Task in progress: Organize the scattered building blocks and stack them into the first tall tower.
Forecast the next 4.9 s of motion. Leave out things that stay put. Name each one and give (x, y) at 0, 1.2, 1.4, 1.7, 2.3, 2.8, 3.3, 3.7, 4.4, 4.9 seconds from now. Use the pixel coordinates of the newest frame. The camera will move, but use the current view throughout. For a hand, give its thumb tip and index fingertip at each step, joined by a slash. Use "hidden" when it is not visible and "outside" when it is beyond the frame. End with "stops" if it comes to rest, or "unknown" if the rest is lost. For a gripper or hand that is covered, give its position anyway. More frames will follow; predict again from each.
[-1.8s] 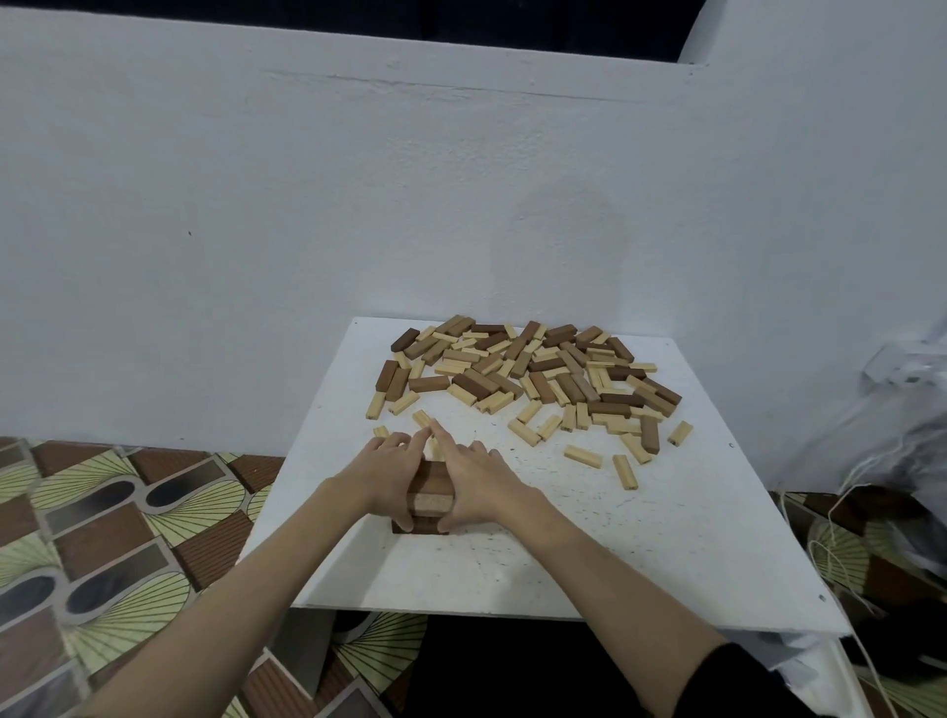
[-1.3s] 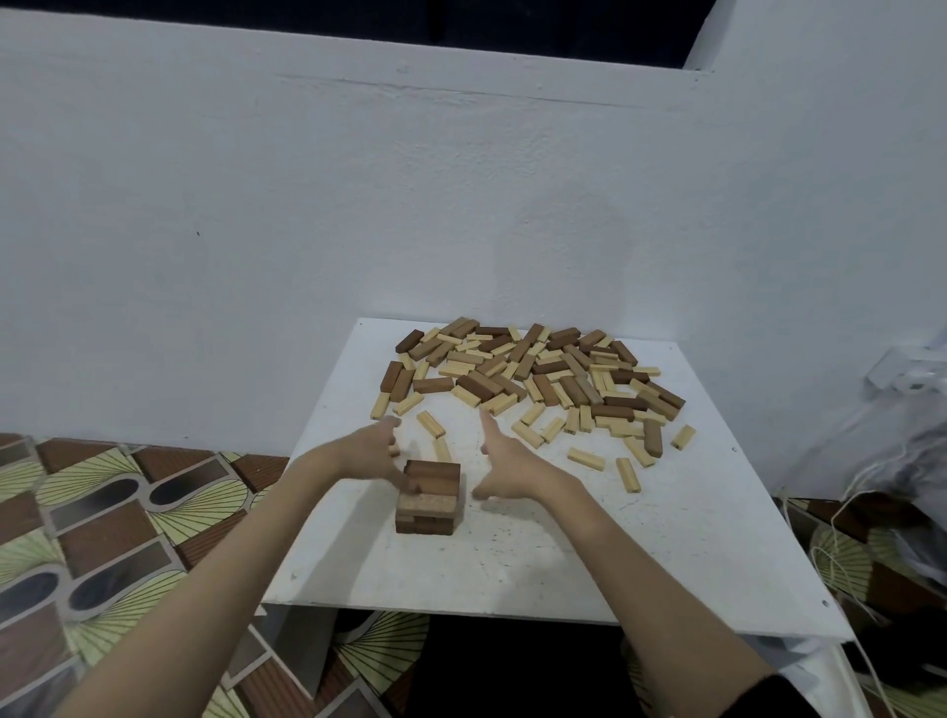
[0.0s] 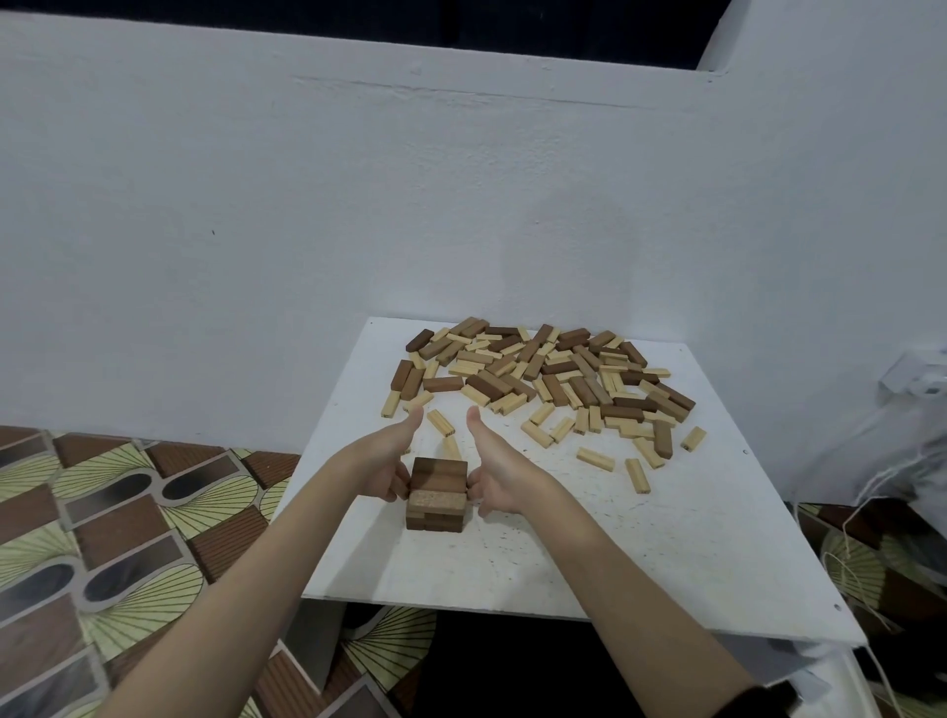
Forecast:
dark brown wooden block: (496, 380) (496, 380) (496, 380) (496, 380) (496, 380) (496, 380) (496, 380) (511, 380) (539, 378) (571, 401)
medium brown wooden block: (663, 438) (663, 438) (663, 438) (663, 438) (663, 438) (663, 438) (672, 430) (639, 425) (663, 422) hidden
left hand: (426, 404)/(403, 448) (441, 525)/(442, 415) (439, 524)/(442, 417) (446, 518)/(445, 420) (450, 521)/(448, 416) (522, 446)/(515, 403) (565, 425)/(565, 418) (494, 396)/(488, 382) (530, 388)/(520, 379) (566, 407)/(554, 407)
right hand: (478, 411)/(478, 442) (446, 530)/(448, 407) (447, 531)/(445, 411) (444, 524)/(442, 409) (448, 526)/(452, 404) (578, 469)/(579, 423) (670, 450)/(661, 448) (641, 437)/(629, 435) (664, 431)/(679, 414) (634, 407)/(631, 408)

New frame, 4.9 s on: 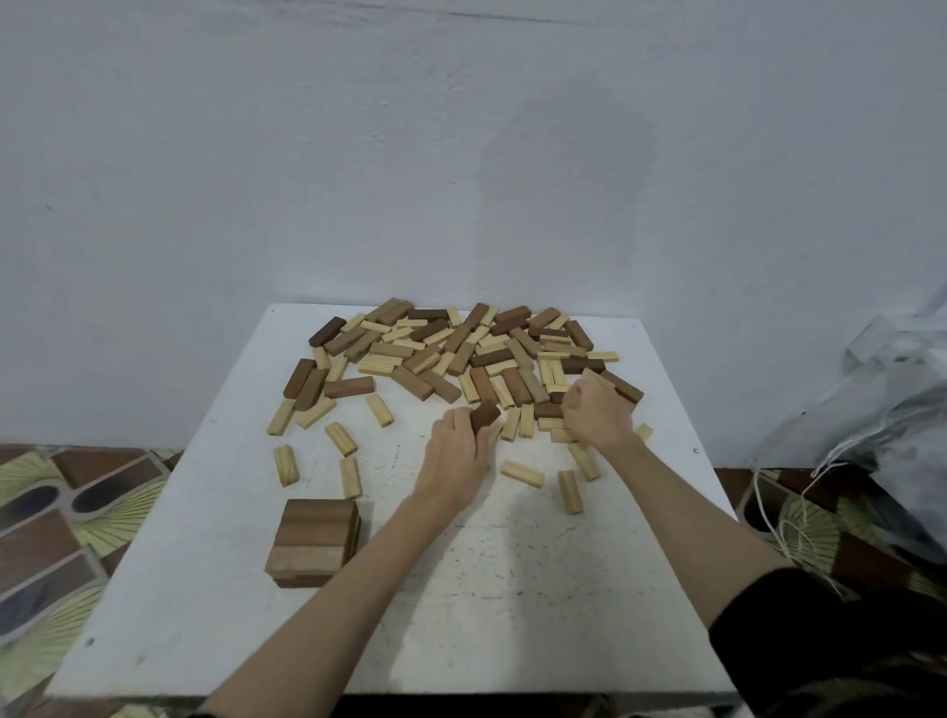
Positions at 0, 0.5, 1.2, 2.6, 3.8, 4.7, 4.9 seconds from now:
dark brown wooden block: (482, 416) (487, 428) (471, 448) (460, 532) stops
reddish brown wooden block: (552, 410) (548, 413) (544, 430) (487, 527) stops
left hand: (482, 419)/(473, 415) (487, 432)/(474, 417) (481, 453)/(466, 431) (471, 512)/(457, 478) (483, 561)/(473, 478) (489, 570)/(472, 465) (490, 564)/(474, 466)
right hand: (570, 406)/(567, 407) (550, 413)/(555, 403) (538, 426)/(550, 419) (482, 500)/(494, 498) (494, 507)/(520, 500) (494, 574)/(507, 456) (492, 568)/(503, 458)

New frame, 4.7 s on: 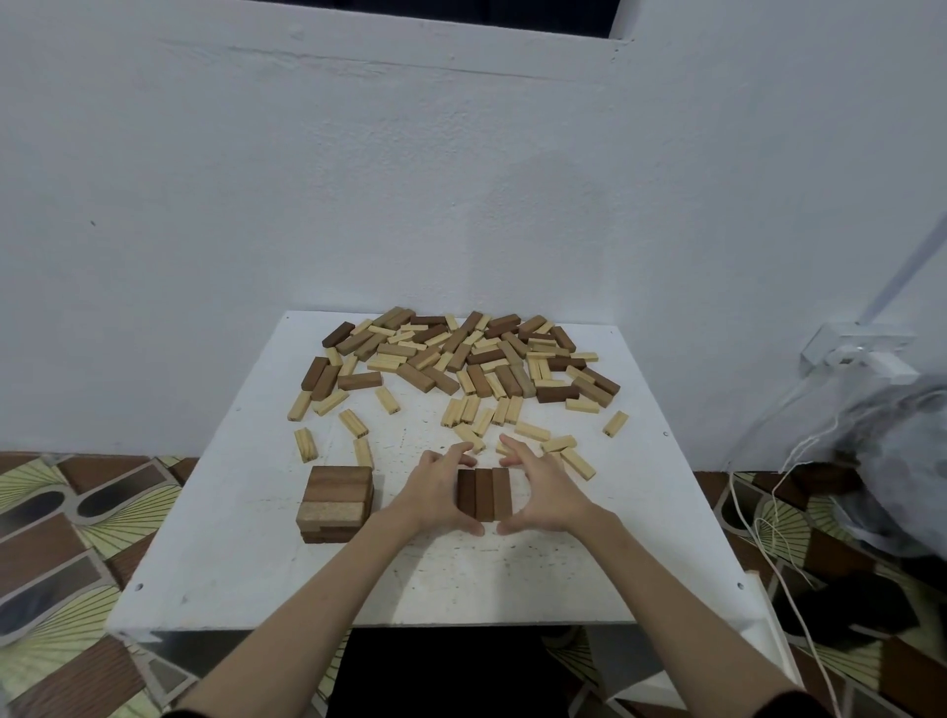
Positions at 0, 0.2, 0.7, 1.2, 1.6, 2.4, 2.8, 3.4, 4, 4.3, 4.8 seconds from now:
dark brown wooden block: (466, 493) (466, 493) (465, 493) (466, 492) (466, 492) (416, 457) (356, 463) (316, 483) stops
medium brown wooden block: (502, 493) (501, 494) (501, 495) (501, 494) (502, 492) (456, 461) (398, 465) (358, 482) stops
reddish brown wooden block: (484, 494) (483, 494) (483, 495) (483, 494) (484, 493) (437, 460) (377, 465) (338, 483) stops
left hand: (488, 527)/(472, 441) (489, 523)/(473, 443) (485, 525)/(473, 445) (485, 522)/(473, 446) (485, 521)/(474, 444) (436, 489)/(430, 398) (374, 497)/(372, 401) (332, 515)/(334, 419) (330, 519)/(335, 428) (329, 532)/(340, 422) (343, 524)/(346, 423)
right hand: (492, 530)/(503, 433) (490, 526)/(498, 435) (487, 528)/(496, 434) (487, 525)/(488, 438) (488, 524)/(489, 434) (430, 494)/(440, 394) (371, 498)/(383, 396) (321, 519)/(339, 415) (323, 522)/(340, 418) (333, 532)/(341, 414) (334, 528)/(335, 416)

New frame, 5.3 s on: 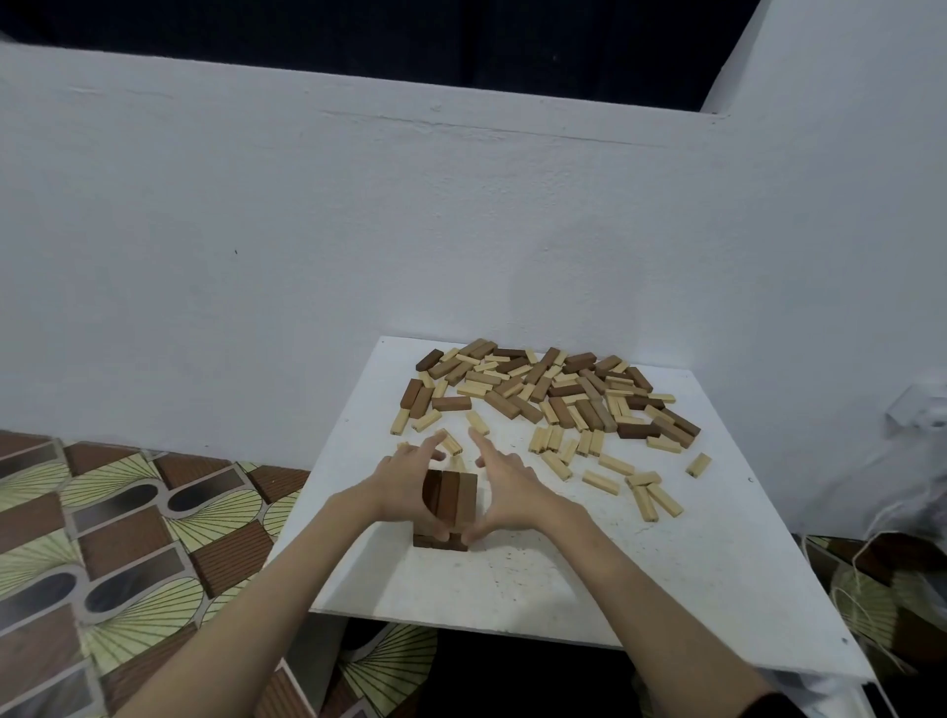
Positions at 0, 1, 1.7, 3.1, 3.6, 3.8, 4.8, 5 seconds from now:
left hand: (454, 531)/(446, 433) (430, 420)/(408, 469) (431, 423)/(403, 464) (421, 432)/(403, 476) (421, 415)/(404, 464) (422, 411)/(407, 457) (444, 541)/(449, 426) (449, 543)/(451, 432)
right hand: (454, 544)/(468, 425) (479, 412)/(495, 453) (480, 426)/(493, 459) (486, 429)/(482, 472) (484, 414)/(486, 454) (486, 410)/(492, 450) (448, 551)/(456, 425) (448, 552)/(451, 428)

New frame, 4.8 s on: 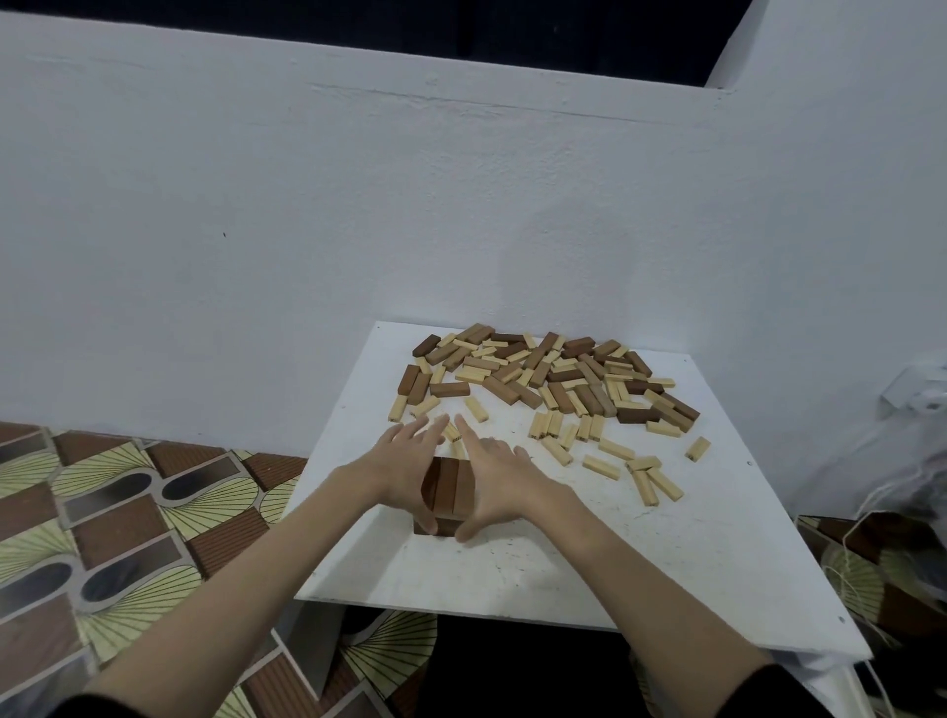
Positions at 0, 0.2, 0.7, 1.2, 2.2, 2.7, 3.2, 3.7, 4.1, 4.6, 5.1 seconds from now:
warm brown wooden block: (561, 397) (561, 397) (561, 397) (561, 397) (561, 397) (564, 399) (566, 401) (568, 387) (579, 399) (579, 426) (565, 480)
dark brown wooden block: (638, 415) (638, 415) (638, 415) (638, 415) (638, 415) (638, 415) (638, 414) (633, 411) (690, 420) (658, 439) (632, 466)
tan brown wooden block: (673, 416) (673, 416) (673, 416) (673, 416) (673, 416) (673, 416) (673, 416) (673, 416) (669, 415) (633, 425) (591, 480)
left hand: (445, 528)/(448, 412) (450, 530)/(451, 419) (456, 521)/(453, 420) (456, 513)/(445, 402) (605, 432)/(603, 429) (580, 396)/(577, 384) (567, 408)/(554, 389) (570, 393)/(556, 373) (582, 403)/(569, 382) (588, 434)/(569, 401) (563, 482)/(547, 450)
right hand: (449, 538)/(456, 412) (450, 540)/(451, 415) (440, 521)/(450, 405) (453, 519)/(470, 394) (692, 454)/(691, 447) (680, 455)/(703, 440) (645, 420)/(637, 396) (632, 410)/(634, 399) (680, 429)/(690, 425) (634, 442)/(649, 437) (587, 495)/(605, 493)

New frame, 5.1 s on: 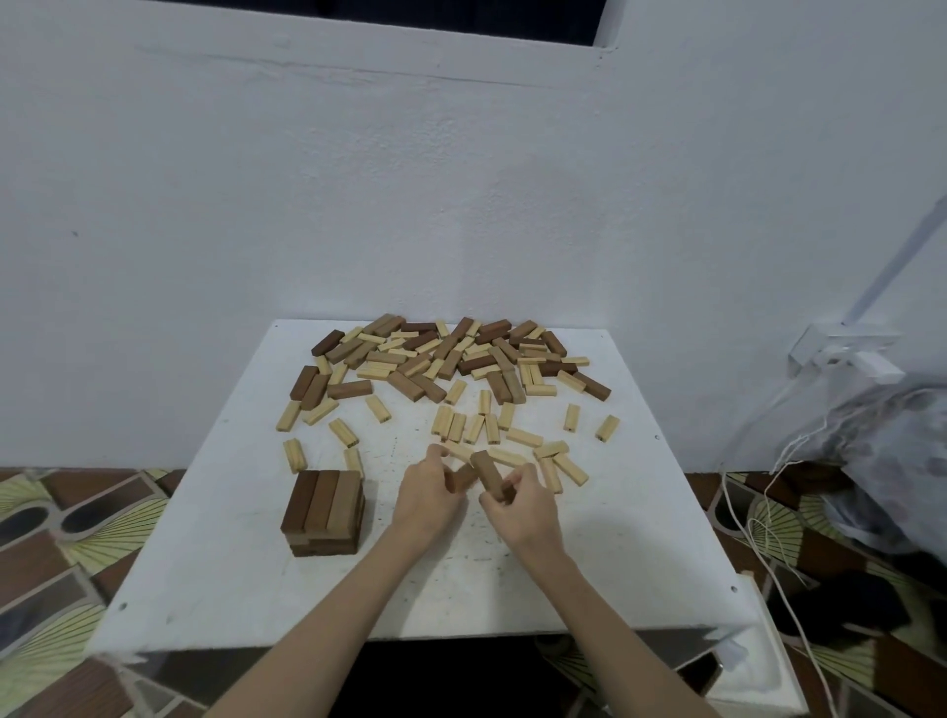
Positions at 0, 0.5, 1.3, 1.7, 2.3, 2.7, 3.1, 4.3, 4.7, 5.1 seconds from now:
warm brown wooden block: (463, 478) (465, 507) (462, 499) stops
dark brown wooden block: (534, 456) (507, 489) (497, 520) (481, 515) (464, 513) stops
tan brown wooden block: (490, 475) (478, 482) (459, 483) stops
left hand: (461, 481)/(446, 447) (448, 519)/(447, 457) (449, 510)/(444, 456) (466, 531)/(446, 462) (452, 529)/(439, 461) (446, 529)/(434, 470) (447, 521)/(432, 465) (441, 509)/(422, 466) stops
right hand: (485, 493)/(504, 488) (493, 487)/(497, 470) (506, 533)/(490, 484) (485, 531)/(498, 471) (492, 524)/(488, 463) (491, 503)/(492, 462) (494, 503)/(494, 463) (492, 498)/(495, 464) (489, 498)/(496, 466) (483, 499)/(494, 469)

